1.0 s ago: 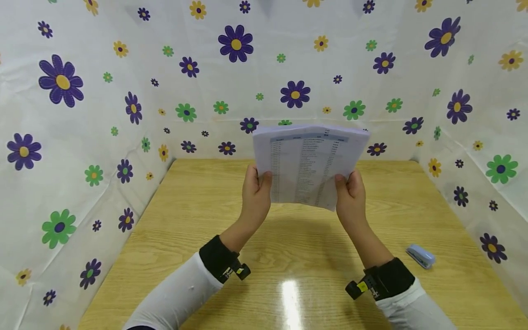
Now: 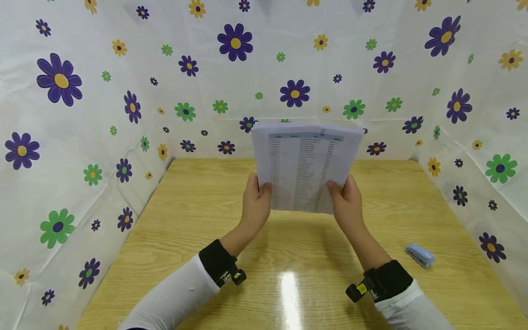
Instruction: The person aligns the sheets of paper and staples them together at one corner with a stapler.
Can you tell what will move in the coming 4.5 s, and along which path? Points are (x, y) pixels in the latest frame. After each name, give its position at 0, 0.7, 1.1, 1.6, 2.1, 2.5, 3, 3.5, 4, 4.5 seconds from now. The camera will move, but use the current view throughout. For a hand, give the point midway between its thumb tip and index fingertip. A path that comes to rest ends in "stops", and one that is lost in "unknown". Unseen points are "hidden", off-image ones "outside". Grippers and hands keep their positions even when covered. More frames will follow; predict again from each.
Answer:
stack of printed white paper sheets: (304, 171) (301, 185) (300, 178) (301, 179) (298, 198) (296, 210) (296, 225) (301, 226) (299, 228) (300, 230)
left hand: (261, 177) (261, 190) (260, 190) (260, 191) (258, 195) (259, 191) (260, 201) (260, 204) (263, 180) (295, 182)
right hand: (318, 176) (315, 190) (315, 192) (318, 193) (315, 205) (313, 216) (316, 207) stops

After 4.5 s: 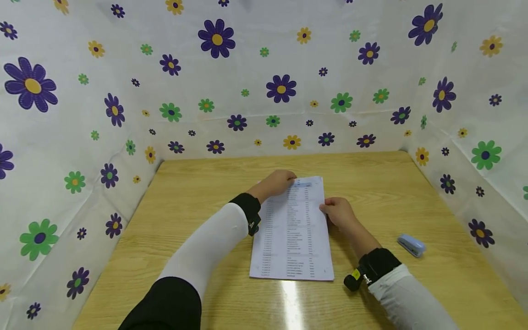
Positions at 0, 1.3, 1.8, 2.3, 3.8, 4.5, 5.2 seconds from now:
small light blue stapler: (411, 245) (411, 245) (411, 245) hidden (341, 208) (342, 201) (334, 202)
left hand: (285, 179) (282, 187) stops

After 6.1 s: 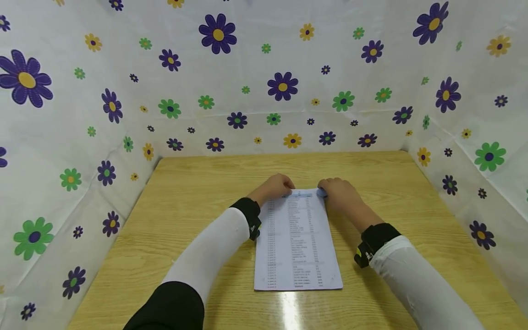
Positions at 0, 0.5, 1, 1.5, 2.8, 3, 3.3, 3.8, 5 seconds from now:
stack of printed white paper sheets: (297, 237) (296, 238) (297, 240) (297, 241) (296, 244) (296, 244) (297, 244) (294, 248) (295, 248)
right hand: (312, 190) (312, 190) (309, 187) (295, 170) (291, 177) (292, 177) (292, 180) (296, 173) (312, 192)

